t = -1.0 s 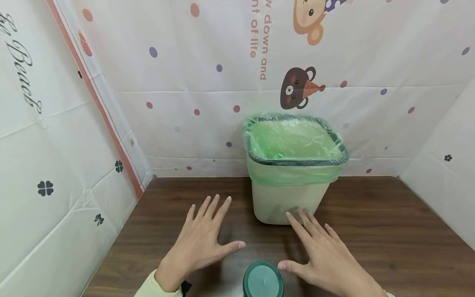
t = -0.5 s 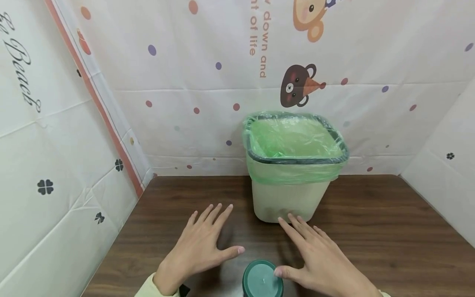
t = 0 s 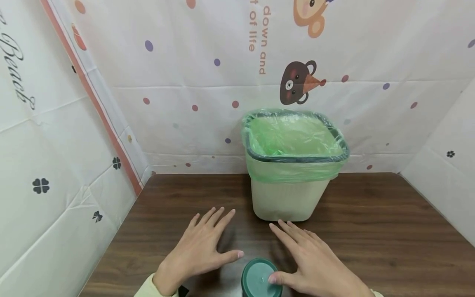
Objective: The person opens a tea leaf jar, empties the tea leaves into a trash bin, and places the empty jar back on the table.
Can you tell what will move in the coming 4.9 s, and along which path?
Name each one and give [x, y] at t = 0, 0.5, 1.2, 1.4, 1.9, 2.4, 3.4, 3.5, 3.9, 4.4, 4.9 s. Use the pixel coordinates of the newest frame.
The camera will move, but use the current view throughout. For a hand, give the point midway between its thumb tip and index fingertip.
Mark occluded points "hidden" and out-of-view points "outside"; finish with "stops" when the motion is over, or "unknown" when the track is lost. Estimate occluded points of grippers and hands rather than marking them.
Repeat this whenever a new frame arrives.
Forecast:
green jar lid: [261, 279] [261, 279] [261, 279] [261, 279] [261, 279] [261, 279] [259, 279] [259, 278] [261, 271] [264, 263] [267, 258]
clear tea leaf jar: hidden hidden hidden hidden hidden hidden [247, 292] [247, 292] [246, 280] [243, 268] [245, 265]
left hand: [239, 233] [239, 237] [239, 250] [239, 253] [240, 256] [243, 258] unknown
right hand: [274, 252] [270, 256] [265, 264] [263, 266] [259, 274] [257, 277] [254, 284] [254, 284] [255, 275] [257, 266] [261, 258]

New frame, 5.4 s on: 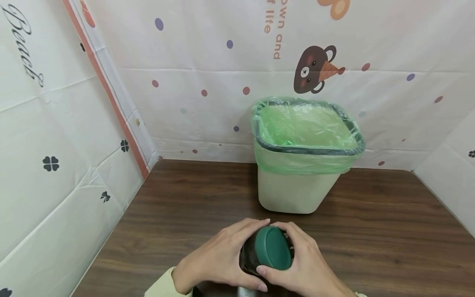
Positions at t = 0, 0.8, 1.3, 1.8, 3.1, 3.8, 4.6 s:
green jar lid: [274, 248] [272, 244] [273, 243] [275, 240] [274, 238] [275, 247] [276, 247]
clear tea leaf jar: [250, 255] [252, 250] [253, 250] [256, 250] [262, 252] stops
left hand: [268, 255] [272, 248] [272, 248] [274, 248] [276, 247] [279, 259] [279, 256]
right hand: [267, 248] [265, 241] [265, 241] [267, 236] [269, 233] [268, 243] [267, 243]

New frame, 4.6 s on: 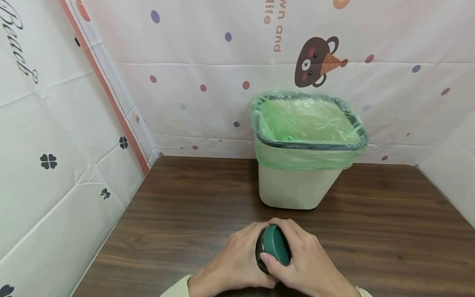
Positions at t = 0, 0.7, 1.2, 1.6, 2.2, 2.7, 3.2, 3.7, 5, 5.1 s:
left hand: [280, 254] [279, 252] [277, 250] [274, 247] [276, 249] [276, 251] [275, 251] [274, 248] stops
right hand: [267, 241] [268, 238] [267, 236] [266, 233] [266, 236] [266, 239] [264, 237] [265, 233] stops

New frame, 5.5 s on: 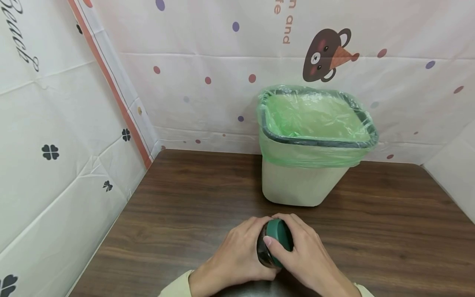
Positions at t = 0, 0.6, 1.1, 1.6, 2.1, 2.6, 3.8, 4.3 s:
left hand: [279, 247] [280, 249] [278, 247] [278, 245] [271, 241] [275, 244] stops

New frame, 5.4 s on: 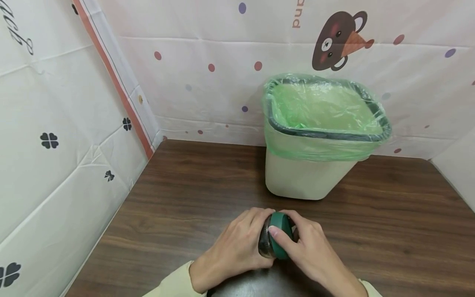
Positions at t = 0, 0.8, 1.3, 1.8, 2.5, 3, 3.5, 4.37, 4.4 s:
left hand: [276, 235] [278, 238] [279, 240] [280, 240] [280, 245] [279, 244] [279, 242] stops

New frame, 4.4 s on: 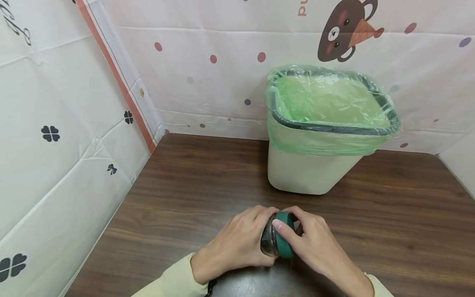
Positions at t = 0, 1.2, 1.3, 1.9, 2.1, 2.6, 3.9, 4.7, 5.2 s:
green jar lid: [284, 233] [288, 232] [289, 232] [293, 233] [294, 233] [294, 235] [293, 241] stops
clear tea leaf jar: [267, 237] [267, 232] [268, 232] [269, 231] [268, 230] [267, 229] [264, 227] stops
left hand: [279, 235] [278, 236] [278, 236] [277, 234] [276, 233] [274, 231] [270, 229] stops
right hand: [279, 222] [284, 224] [284, 224] [288, 225] [290, 226] [290, 229] [292, 237] [293, 243] [295, 245]

